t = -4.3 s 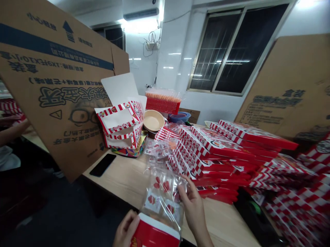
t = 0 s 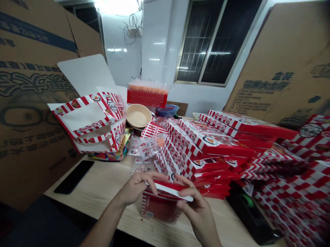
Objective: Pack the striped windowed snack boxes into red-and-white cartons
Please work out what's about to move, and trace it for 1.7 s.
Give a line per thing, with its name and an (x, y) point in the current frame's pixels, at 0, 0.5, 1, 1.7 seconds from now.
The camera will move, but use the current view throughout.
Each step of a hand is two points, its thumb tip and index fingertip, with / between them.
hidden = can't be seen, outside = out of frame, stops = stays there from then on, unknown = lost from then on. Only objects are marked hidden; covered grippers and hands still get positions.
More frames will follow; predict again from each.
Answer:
red striped snack box: (163, 202) (163, 200) (164, 202) (181, 213)
left hand: (153, 185)/(157, 195) (154, 188)/(158, 190) (151, 194)/(159, 192) (163, 206)/(171, 205)
right hand: (181, 195)/(180, 197) (178, 194)/(176, 193) (176, 201)/(172, 200) unknown

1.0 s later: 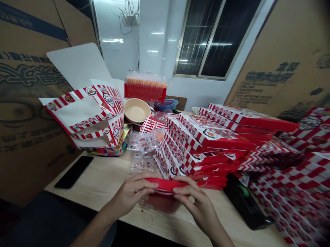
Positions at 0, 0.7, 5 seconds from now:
red striped snack box: (163, 196) (180, 205) hidden
left hand: (151, 188)/(158, 186) (162, 199)/(170, 198) (105, 154)/(104, 143)

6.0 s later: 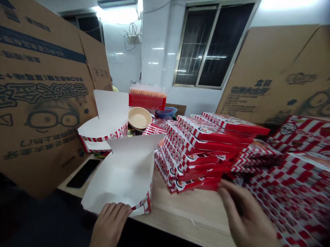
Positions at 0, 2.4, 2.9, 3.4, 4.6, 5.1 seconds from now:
red-and-white lidded carton: (123, 180) (122, 190) stops
stack of striped windowed snack boxes: (201, 141) (233, 165) outside outside (216, 234) (185, 179)
left hand: (129, 210)/(133, 207) (201, 143)/(196, 126) unknown
right hand: (219, 192)/(218, 181) (255, 169)/(226, 169) outside outside outside/(231, 233) (182, 207)/(181, 164)

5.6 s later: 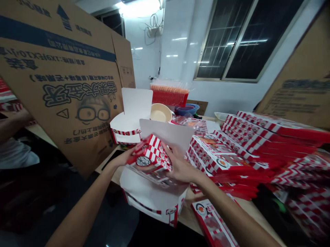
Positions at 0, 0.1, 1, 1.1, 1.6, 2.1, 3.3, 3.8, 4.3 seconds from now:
red-and-white lidded carton: (155, 189) (157, 190) (163, 185) (163, 185) (163, 185) (163, 185) (163, 185) (163, 186) hidden
stack of striped windowed snack boxes: (154, 159) (159, 165) (166, 169) (162, 169) (162, 169) (162, 169) (162, 169) (165, 168) hidden
stack of striped windowed snack boxes: (219, 156) (219, 156) (219, 156) (219, 156) (223, 161) (220, 159) (237, 159) (280, 169) (163, 163)
left hand: (141, 154)/(144, 147) (137, 156)/(143, 146) (170, 168)/(171, 158) (198, 161)/(196, 155) (219, 147)/(217, 154) (214, 142)/(214, 149) (229, 159)/(211, 141) (157, 191)/(162, 164) unknown
right hand: (164, 175)/(161, 143) (166, 180)/(158, 150) (189, 173)/(184, 161) (242, 180)/(234, 173) (237, 185)/(234, 172) (253, 168)/(236, 161) (263, 162)/(232, 162) (287, 189)/(271, 177) (178, 166)/(171, 145)

